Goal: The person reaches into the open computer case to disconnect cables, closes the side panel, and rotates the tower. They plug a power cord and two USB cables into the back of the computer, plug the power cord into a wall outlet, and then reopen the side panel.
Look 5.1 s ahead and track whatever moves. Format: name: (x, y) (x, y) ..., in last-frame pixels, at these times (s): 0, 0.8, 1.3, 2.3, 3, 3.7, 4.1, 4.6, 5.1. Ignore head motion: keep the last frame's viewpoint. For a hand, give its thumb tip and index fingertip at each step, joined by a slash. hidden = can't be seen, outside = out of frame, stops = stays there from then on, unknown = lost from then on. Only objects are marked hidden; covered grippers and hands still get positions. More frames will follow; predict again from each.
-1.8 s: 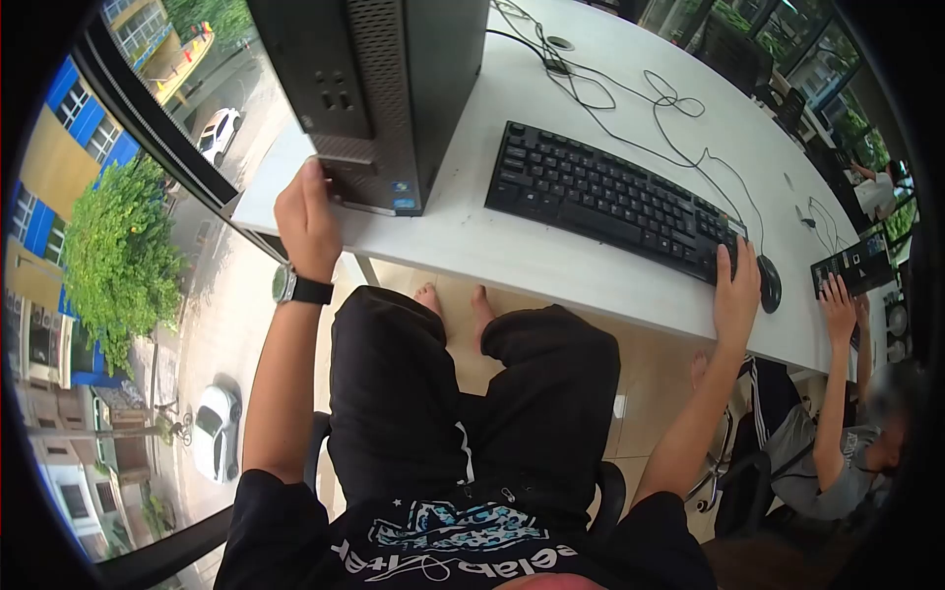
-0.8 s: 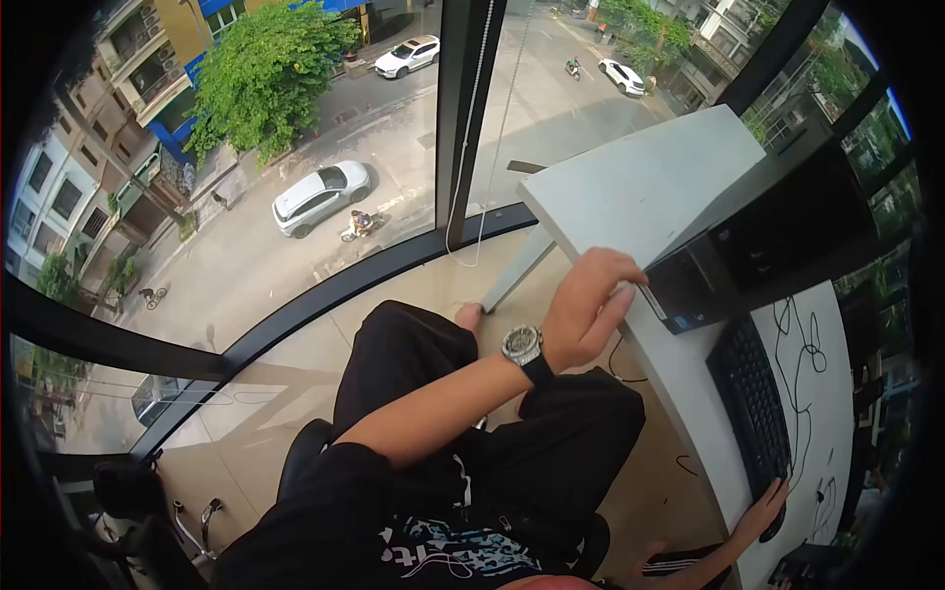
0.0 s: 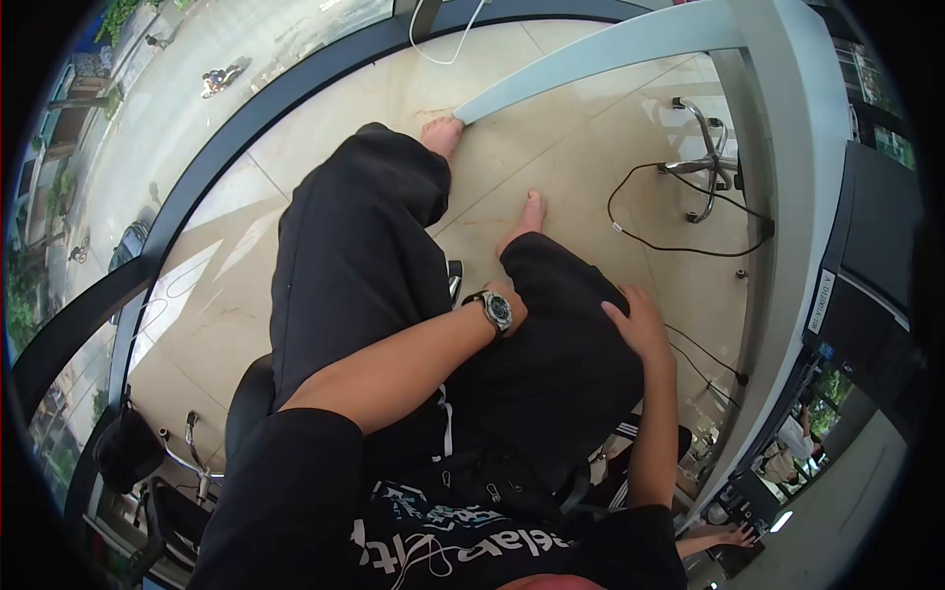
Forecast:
black power cord: (628, 233) (628, 233) (628, 233) (629, 238) (613, 226) (621, 236) (612, 221) (610, 235) (610, 235)
left hand: (500, 321)/(499, 316) (456, 154)/(418, 136) (265, 264)/(273, 225) (510, 287)/(503, 278) (517, 307)/(511, 291) (509, 301)/(502, 284) (505, 303)/(498, 284) (451, 342)/(451, 300) (443, 407)/(461, 366)
right hand: (606, 307)/(620, 290) (644, 327)/(657, 325) (641, 340)/(652, 330) (774, 233)/(770, 244) (786, 257)/(776, 250) (791, 254)/(782, 246) (792, 248)/(781, 237) (605, 393)/(618, 374) (563, 454)/(594, 431)

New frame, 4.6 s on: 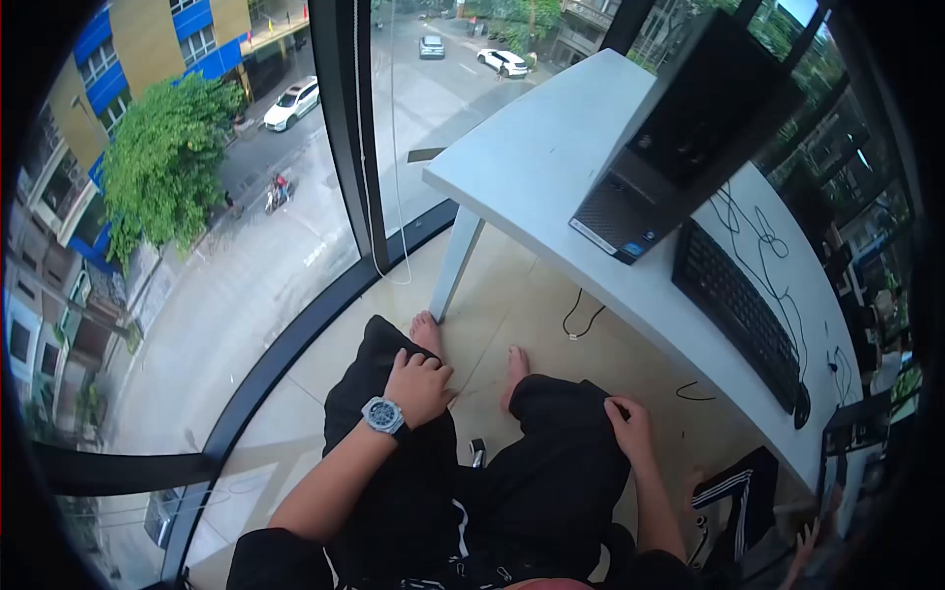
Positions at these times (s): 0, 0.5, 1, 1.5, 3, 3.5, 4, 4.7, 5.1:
left hand: (455, 402)/(448, 380) (458, 433)/(457, 397) (498, 435)/(500, 407) (550, 212)/(570, 223) (558, 228)/(569, 239) (557, 228)/(569, 239) (556, 228)/(565, 249) (554, 228)/(560, 249) (547, 361)/(547, 367)
right hand: (602, 411)/(609, 397) (611, 487)/(631, 460) (606, 499)/(604, 491) (785, 437)/(767, 412) (773, 426)/(759, 410) (774, 426)/(758, 411) (773, 425)/(758, 409) (774, 425)/(758, 408) (708, 403)/(687, 406)

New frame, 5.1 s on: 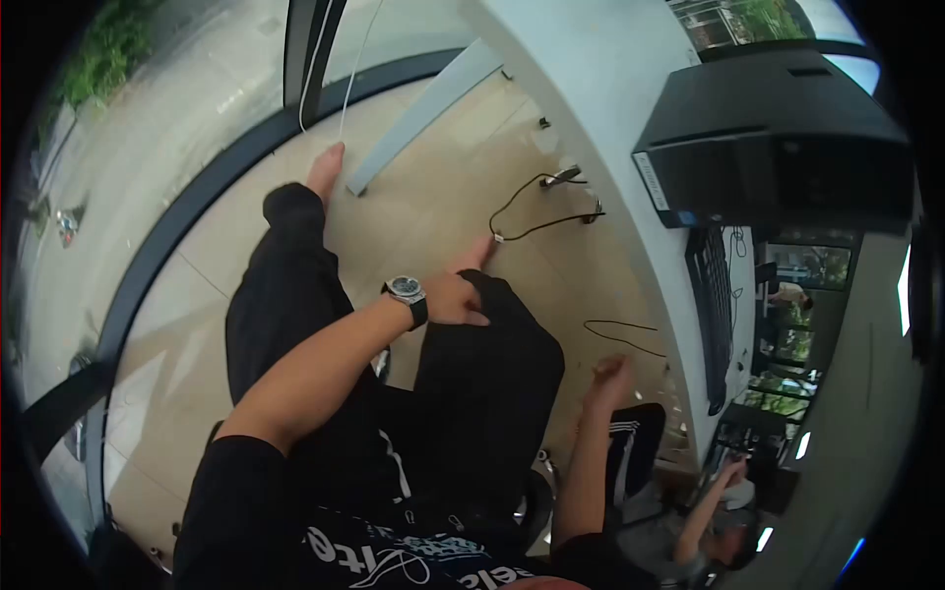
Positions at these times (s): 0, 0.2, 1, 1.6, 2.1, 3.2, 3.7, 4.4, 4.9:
black power cord: (502, 236) (502, 236) (508, 238) (502, 249) (800, 187) stops
left hand: (512, 289)/(502, 291) (473, 295)/(466, 289) (443, 311)/(440, 312) (444, 316)/(441, 316) (445, 312)/(437, 307) (404, 541)/(330, 519) (423, 531)/(338, 493) (356, 448)/(337, 437) (462, 363)/(419, 325)
right hand: (652, 372)/(631, 368) (650, 254)/(637, 261) (668, 188)/(655, 193) (639, 188)/(644, 205) (614, 220)/(616, 232) (538, 493)/(533, 484) (542, 494)/(537, 484) (626, 470)/(622, 466) (729, 393)/(735, 389)

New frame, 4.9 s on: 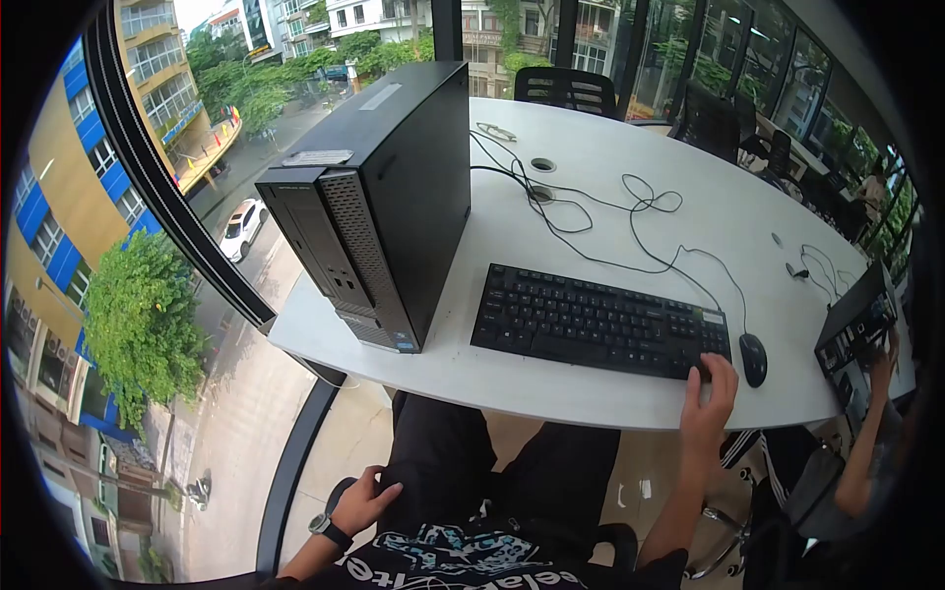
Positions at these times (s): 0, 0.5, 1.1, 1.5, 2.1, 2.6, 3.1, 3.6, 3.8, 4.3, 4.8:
black desktop computer tower: (381, 199) (381, 199) (381, 199) (381, 199) (387, 189) (391, 186) (391, 181) (385, 171) (389, 171) (406, 182) (401, 168)
left hand: (398, 487)/(381, 475) (373, 374)/(333, 327) (407, 345)/(313, 301) (404, 308)/(293, 276) (405, 265)/(283, 255) (312, 235)/(262, 204) (295, 205)/(294, 201) (286, 187)/(305, 176) (291, 181)/(302, 172) (288, 186)/(303, 178) (296, 179)/(315, 173)
right hand: (700, 373)/(708, 362) (678, 373)/(710, 348) (677, 377)/(706, 347) (599, 208)/(575, 220) (464, 110)/(427, 139) (499, 128)/(469, 137) (514, 150)/(482, 158) (473, 223)/(507, 170) (479, 225)/(512, 168) (484, 236)/(510, 165) (482, 232)/(510, 157)

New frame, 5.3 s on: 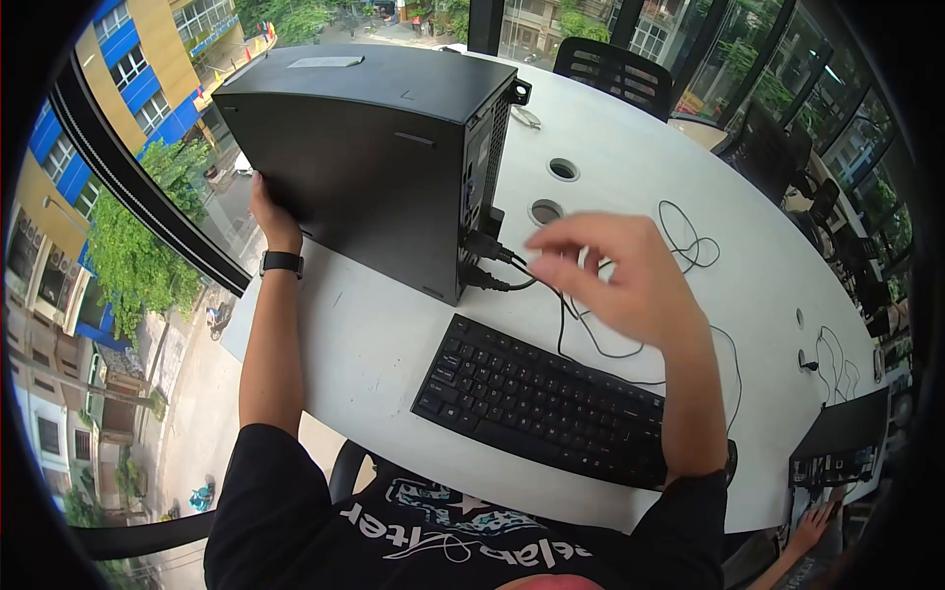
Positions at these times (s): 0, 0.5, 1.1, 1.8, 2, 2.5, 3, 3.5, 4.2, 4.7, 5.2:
black desktop computer tower: (376, 165) (367, 168) (361, 164) (369, 172) (380, 170) (366, 158) (347, 156) (354, 156) (472, 175) (469, 186) (447, 188)
black power cord: (517, 285) (517, 285) (517, 285) (517, 285) (517, 285) (517, 285) (517, 285) (517, 285) (553, 251) (547, 244) (568, 262)
black keyboard USB cable: (679, 251) (674, 226) (689, 238) (680, 249) stops
black mouse USB cable: (608, 354) (608, 354) (608, 354) (608, 354) (608, 354) (622, 343) (592, 342) (602, 358) (610, 346) stops
left hand: (252, 176)/(274, 158) (253, 177)/(267, 156) (250, 180)/(265, 160) (251, 179)/(273, 160) (251, 179)/(273, 162) (247, 177)/(264, 158) (248, 173)/(253, 159) (247, 177)/(254, 160) (513, 97)/(514, 42) (491, 98)/(504, 82) (493, 102)/(506, 77)
right hand: (529, 284)/(536, 269) (593, 244)/(593, 256) (784, 78)/(771, 76) (536, 155)/(541, 154) (531, 168)/(533, 173) (675, 272)/(676, 263) (697, 400)/(700, 389) (697, 398)/(701, 397) (481, 298)/(492, 275) (478, 289)/(499, 280) (473, 293)/(497, 286)

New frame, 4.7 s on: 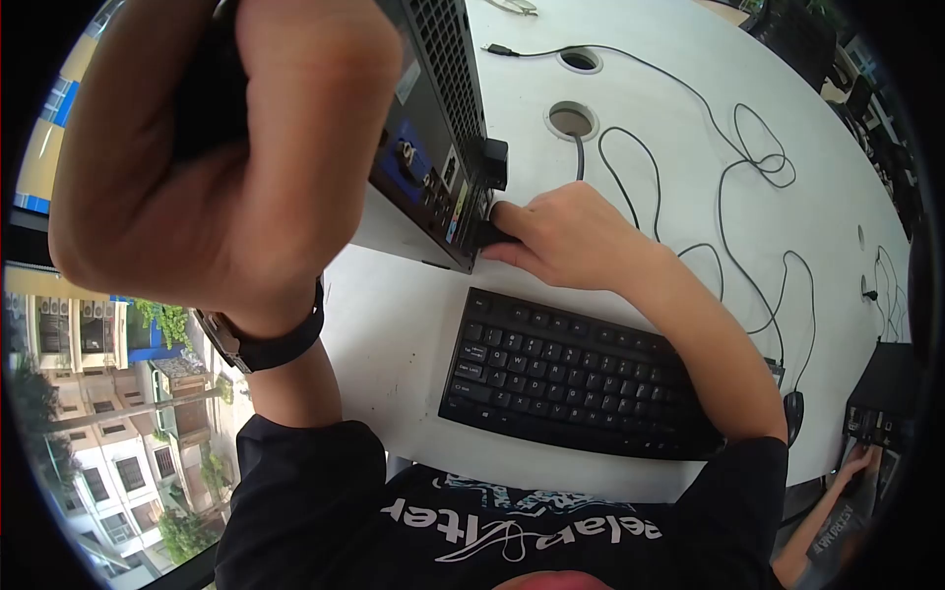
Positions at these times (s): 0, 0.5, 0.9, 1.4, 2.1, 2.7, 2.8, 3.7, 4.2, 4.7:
black desktop computer tower: (399, 147) (309, 207) (148, 202) (143, 196) (181, 163) (164, 181) (162, 186) (199, 101) (205, 83) (278, 56)
black power cord: (579, 165) (612, 189) (529, 264) (594, 193) (586, 153) (586, 148) (587, 148) (616, 153) (602, 145) (608, 153)
right hand: (492, 251)/(521, 231) (486, 261)/(519, 240) (516, 288)/(544, 270) (607, 212)/(580, 203) (608, 179)/(580, 140) (601, 180)/(602, 150) (598, 180)/(599, 156) (657, 194)/(656, 175) (623, 163)/(626, 152) (631, 149)/(624, 144)

